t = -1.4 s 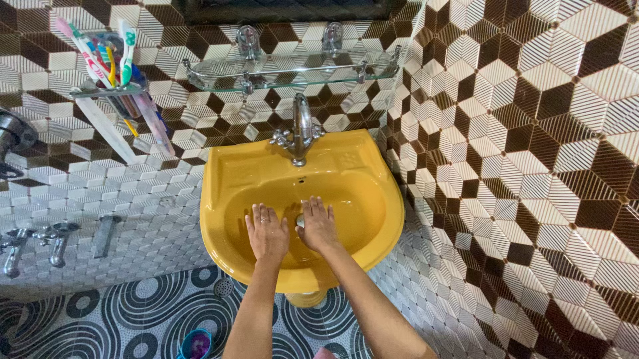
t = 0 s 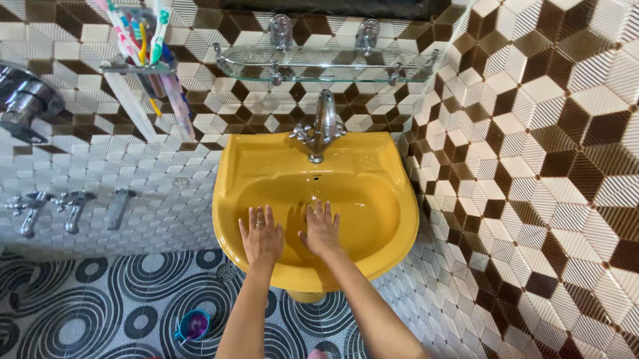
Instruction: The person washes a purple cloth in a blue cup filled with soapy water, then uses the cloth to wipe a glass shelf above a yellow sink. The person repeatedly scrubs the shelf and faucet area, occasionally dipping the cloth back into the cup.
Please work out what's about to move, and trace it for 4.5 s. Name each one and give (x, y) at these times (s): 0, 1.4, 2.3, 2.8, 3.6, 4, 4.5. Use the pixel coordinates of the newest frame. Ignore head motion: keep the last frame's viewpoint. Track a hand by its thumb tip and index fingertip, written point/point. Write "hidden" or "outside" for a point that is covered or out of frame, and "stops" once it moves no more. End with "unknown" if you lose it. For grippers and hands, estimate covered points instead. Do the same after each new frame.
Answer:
blue plastic cup with handle: (194, 325) (194, 325) (194, 325) (203, 313) (233, 332) (247, 308) (301, 260)
purple cloth: (197, 325) (197, 325) (197, 325) (197, 325) (239, 338) (251, 315) (299, 266)
left hand: (279, 224)/(266, 206) outside outside (211, 357)/(213, 356) (235, 348)/(213, 342) (244, 320)/(224, 306) (280, 277)/(265, 256)
right hand: (300, 235)/(311, 207) (263, 346)/(252, 330) (228, 342)/(237, 324) (217, 320)/(221, 318) (259, 337)/(260, 326) (269, 311)/(275, 291) (320, 265)/(314, 245)

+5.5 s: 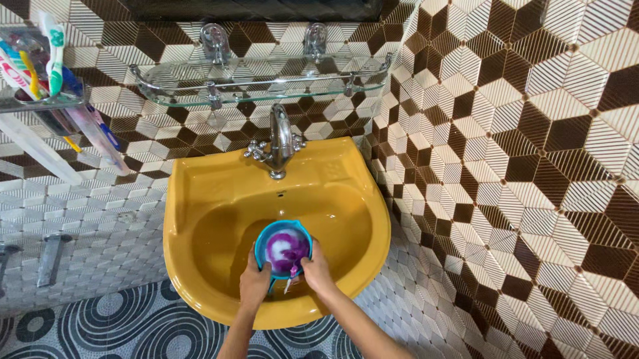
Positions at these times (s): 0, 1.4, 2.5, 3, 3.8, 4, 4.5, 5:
purple cloth: (286, 251) (284, 251) (291, 241) (284, 253) (284, 252) (289, 238) (282, 245) (283, 251)
left hand: (269, 262)/(254, 242) (275, 245)/(268, 229) (270, 245)/(268, 232) (272, 247)/(269, 234) stops
right hand: (305, 256)/(308, 232) (286, 251)/(288, 248) (293, 235)/(293, 231) (282, 251)/(286, 251) (286, 242)/(287, 242) (293, 233)/(291, 230) (295, 238)/(294, 237) (289, 243)/(290, 242)

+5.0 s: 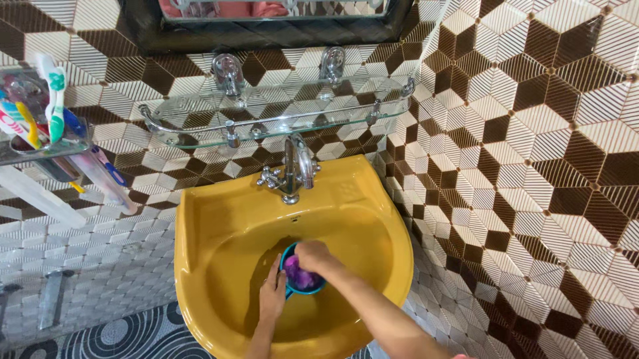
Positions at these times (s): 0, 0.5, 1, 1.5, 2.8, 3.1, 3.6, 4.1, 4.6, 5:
purple cloth: (299, 271) (300, 272) (302, 267) hidden (295, 263) (293, 263) (327, 205) (289, 59) (221, 101) (309, 79)
left hand: (284, 272)/(279, 254) (286, 270)/(280, 254) (286, 270)/(280, 253) (285, 271)/(280, 253) (285, 270)/(279, 253) (285, 272)/(279, 255) (283, 267)/(272, 252) (221, 138)/(208, 106) (210, 113)/(198, 101) (228, 97)/(221, 122)
right hand: (302, 261)/(304, 260) (294, 276)/(294, 267) (306, 260)/(300, 260) (293, 271)/(295, 266) (302, 268)/(305, 263) (294, 263)/(297, 260) (326, 208)/(327, 196) (281, 40)/(310, 45) (239, 105)/(237, 99) (309, 82)/(329, 82)

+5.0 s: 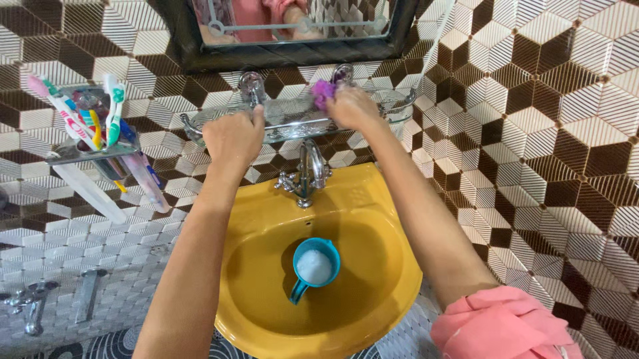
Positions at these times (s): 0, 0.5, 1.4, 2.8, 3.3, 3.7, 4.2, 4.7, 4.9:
purple cloth: (323, 94) (294, 113) (333, 92) (220, 124) (313, 117) (213, 122) (330, 92) (312, 114) (361, 99)
left hand: (258, 108)/(249, 129) (255, 119)/(246, 133) (252, 117)/(244, 127) (202, 107)/(195, 99) (207, 126)/(180, 118) (211, 124)/(188, 119) (259, 115)/(246, 102) (262, 120)/(249, 130) (258, 121)/(250, 129)
right hand: (324, 97)/(341, 97) (310, 107)/(294, 95) (329, 98)/(338, 103) (216, 119)/(222, 120) (314, 121)/(303, 112) (219, 125)/(211, 115) (338, 91)/(338, 91) (316, 113)/(310, 107) (359, 95)/(365, 97)

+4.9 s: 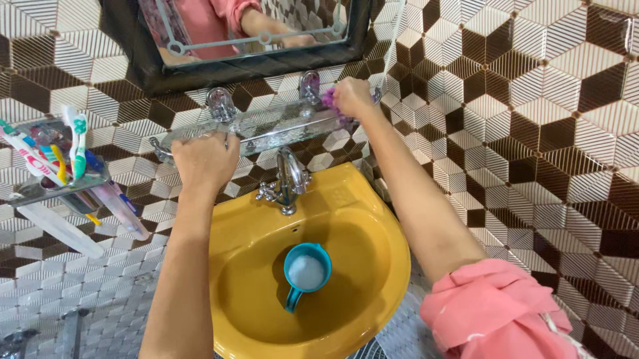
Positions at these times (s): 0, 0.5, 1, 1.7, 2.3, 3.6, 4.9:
purple cloth: (332, 102) (245, 147) (242, 131) (238, 111) (339, 102) (262, 124) (334, 111)
left hand: (230, 135)/(224, 143) (226, 120)/(207, 110) (227, 129)/(217, 127) (227, 132)/(215, 125) (226, 130)/(219, 130) (226, 131)/(221, 146) (224, 130)/(218, 148)
right hand: (330, 99)/(336, 100) (228, 133)/(229, 136) (302, 102)/(312, 104) (252, 103)/(256, 104) (337, 92)/(342, 87) (268, 125)/(264, 119) (332, 111)/(333, 104)

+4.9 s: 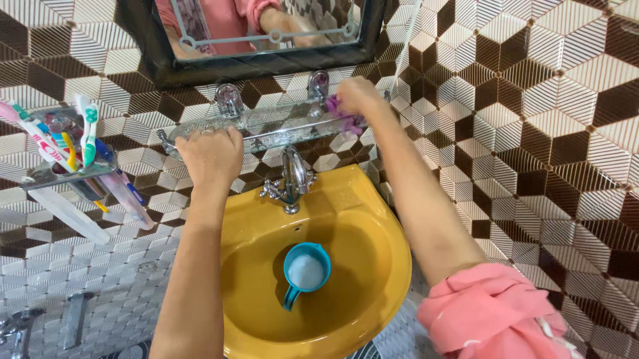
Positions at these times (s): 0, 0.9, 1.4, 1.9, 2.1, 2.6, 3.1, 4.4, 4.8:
purple cloth: (341, 113) (341, 101) (252, 122) (321, 100) (249, 119) (316, 94) (242, 121) (232, 129) (163, 131)
left hand: (231, 128)/(224, 145) (226, 128)/(221, 147) (225, 129)/(221, 149) (226, 130)/(223, 148) (229, 128)/(226, 145) (227, 126)/(225, 144) (232, 129)/(227, 142) (168, 146)/(181, 142) (164, 162)/(188, 154)
right hand: (339, 113)/(340, 105) (342, 105)/(348, 99) (259, 124)/(257, 127) (311, 110)/(322, 118) (249, 125)/(251, 123) (325, 64)/(329, 82) (254, 144)/(248, 128) (244, 116)/(246, 124) (169, 153)/(159, 130)

